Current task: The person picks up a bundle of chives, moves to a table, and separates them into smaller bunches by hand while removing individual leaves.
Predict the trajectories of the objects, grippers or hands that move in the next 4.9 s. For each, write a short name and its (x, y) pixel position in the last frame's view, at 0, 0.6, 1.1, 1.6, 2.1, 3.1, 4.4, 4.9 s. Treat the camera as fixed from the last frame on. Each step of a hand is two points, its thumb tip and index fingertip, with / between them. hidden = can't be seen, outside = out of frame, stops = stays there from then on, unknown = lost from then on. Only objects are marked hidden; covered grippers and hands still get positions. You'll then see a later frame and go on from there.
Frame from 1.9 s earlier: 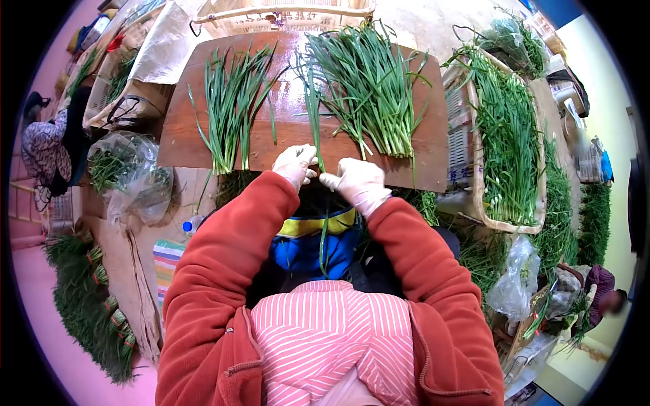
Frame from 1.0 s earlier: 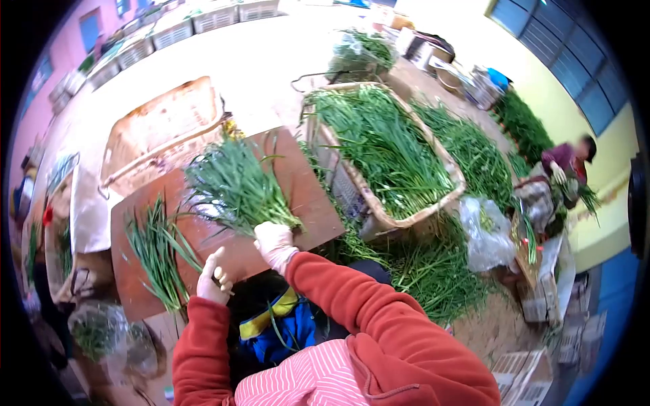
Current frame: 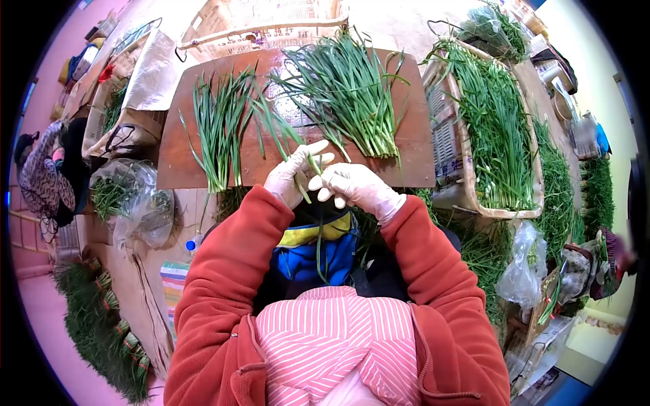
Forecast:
small bunch of green chives: (281, 140) (243, 125) (266, 141) (276, 141) (275, 139) (281, 135) (277, 152) (274, 133)
left hand: (300, 147)/(321, 146) (271, 134)/(283, 130) (298, 151)/(306, 152) (300, 150)/(308, 151) (298, 150)/(309, 153) (301, 160)/(306, 167) (297, 148)/(316, 142) (338, 162)/(341, 150)
right hand: (325, 175)/(320, 182) (320, 203)/(337, 204) (339, 163)/(352, 164) (342, 157)/(348, 156) (321, 178)/(329, 178) (338, 153)/(343, 157) (300, 223)/(315, 229) (303, 184)/(312, 170)

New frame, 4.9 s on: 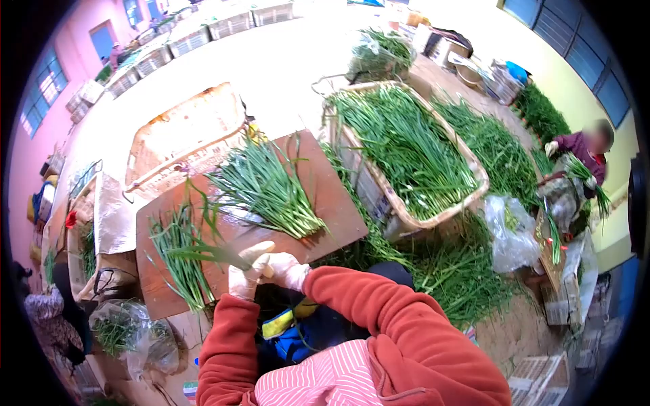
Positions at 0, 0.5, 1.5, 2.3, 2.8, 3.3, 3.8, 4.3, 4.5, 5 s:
small bunch of green chives: (215, 254) (209, 241) (227, 247) (130, 259) (168, 255) hidden hidden hidden hidden hidden
small bunch of green chives: hidden hidden hidden hidden hidden hidden hidden (252, 238) (250, 249) (245, 261)
left hand: (267, 257)/(267, 247) (238, 244)/(248, 238) (240, 254)/(246, 258) (147, 264)/(141, 257) (180, 259)/(162, 259) (189, 245)/(186, 240) (260, 258)/(269, 259) (250, 254)/(267, 256) (249, 259)/(268, 256) (246, 269)/(261, 263)
right hand: (255, 283)/(258, 269) (261, 295)/(270, 286) (262, 284)/(262, 281) (263, 286)/(271, 285) (263, 281)/(273, 280) (292, 236)/(300, 231) (292, 234)/(299, 233) (265, 269)/(277, 268) (261, 287)/(274, 282) (267, 289)/(274, 294)

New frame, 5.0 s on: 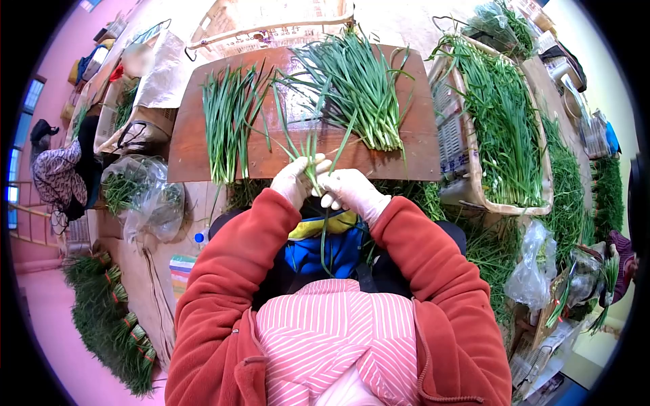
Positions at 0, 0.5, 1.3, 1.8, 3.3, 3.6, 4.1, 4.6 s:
small bunch of green chives: (307, 147) (303, 148) (237, 133) (288, 124) (277, 135) (251, 123) (305, 136) (266, 132)
left hand: (303, 157)/(321, 157) (310, 168)/(318, 165) (263, 146)/(284, 135) (312, 136)/(329, 140) (299, 146)/(312, 148) (276, 134)/(293, 120) (322, 153)/(333, 159) (290, 141)/(302, 137)
right hand: (318, 187)/(321, 196) (330, 167)/(330, 155) (448, 132)/(453, 128) (368, 140)/(378, 143) (351, 153)/(367, 155) (366, 147)/(375, 149) (325, 171)/(329, 180) (376, 134)/(384, 133)

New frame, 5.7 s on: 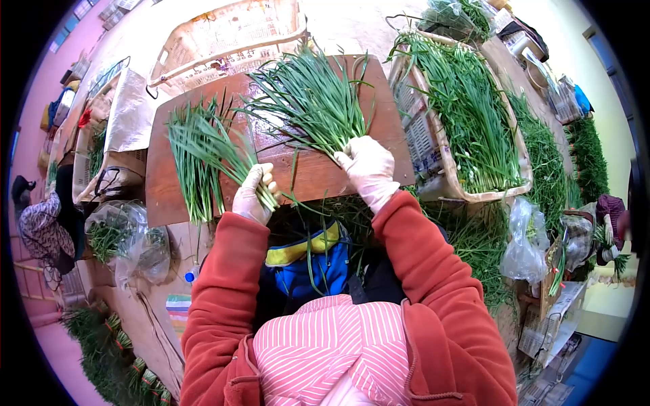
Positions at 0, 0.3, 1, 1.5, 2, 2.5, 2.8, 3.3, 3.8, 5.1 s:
small bunch of green chives: (232, 159) (257, 157) (240, 163) (262, 159) (270, 160) (276, 162) (243, 160) (287, 157) (227, 153) (259, 171)
left hand: (259, 165)/(270, 165) (281, 171)/(292, 170) (269, 172)/(276, 171) (288, 175)/(289, 180) (291, 180)/(300, 185) (297, 180)/(302, 185) (269, 166)/(272, 169) (292, 180)/(300, 184) (240, 153)/(248, 149) (278, 166)/(288, 153)
right hand: (334, 158)/(346, 159) (335, 162)/(345, 161) (324, 200)/(330, 202) (306, 188)/(311, 192) (292, 201)/(302, 206) (300, 192)/(300, 204) (319, 235)/(328, 234) (299, 208)/(306, 222) (311, 264)/(320, 262) (302, 236)/(303, 238)

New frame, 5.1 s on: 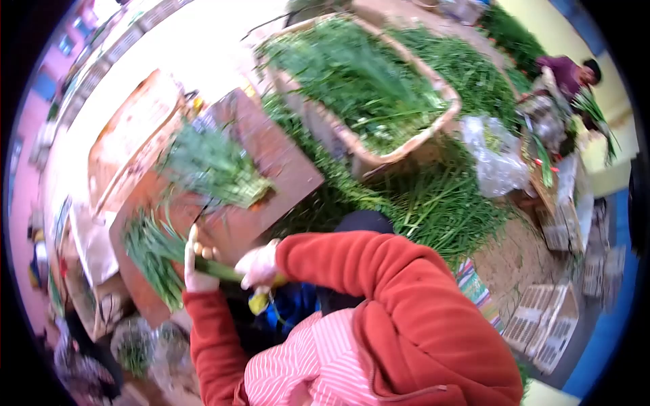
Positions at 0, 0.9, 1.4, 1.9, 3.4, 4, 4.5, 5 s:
small bunch of green chives: (181, 254) (153, 240) (129, 282) (139, 275) hidden hidden hidden hidden
small bunch of green chives: hidden hidden hidden hidden (192, 213) (154, 261) (179, 243) (190, 237)
left hand: (189, 243)/(195, 227) (158, 230)/(173, 218) (136, 270)/(131, 265) (146, 275)/(141, 278) (190, 233)/(203, 235) (154, 248)/(160, 232) (186, 234)/(193, 219) (196, 227)/(206, 222)
right hand: (244, 284)/(249, 285) (201, 263)/(209, 260) (224, 280)/(227, 271) (253, 277)/(261, 266) (213, 238)/(211, 237) (233, 222)/(238, 214) (240, 184)/(252, 177) (215, 231)/(219, 224)

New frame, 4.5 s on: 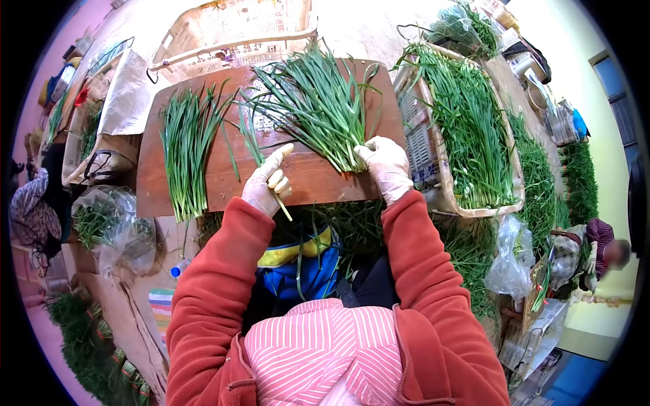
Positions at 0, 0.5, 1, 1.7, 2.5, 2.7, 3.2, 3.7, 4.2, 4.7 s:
small bunch of green chives: (258, 157) (278, 161) (262, 157) (234, 152) (280, 152) (255, 147) (253, 150) (270, 156) (272, 145) (244, 145)
left hand: (276, 155)/(289, 146) (296, 157)/(308, 159) (280, 157)/(295, 160) (251, 145)/(266, 129) (294, 159)/(308, 162) (274, 154)/(286, 154) (273, 152)/(283, 154) (288, 159)/(302, 158) (288, 158)/(307, 157) (261, 151)/(274, 149)
right hand: (358, 149)/(368, 150) (314, 175)/(318, 170) (334, 221)/(341, 214) (335, 162)/(346, 161) (305, 184)/(307, 195) (312, 225)/(323, 227) (344, 162)/(356, 158) (307, 189)/(310, 194) (304, 179)/(293, 197) (329, 228)/(337, 222)

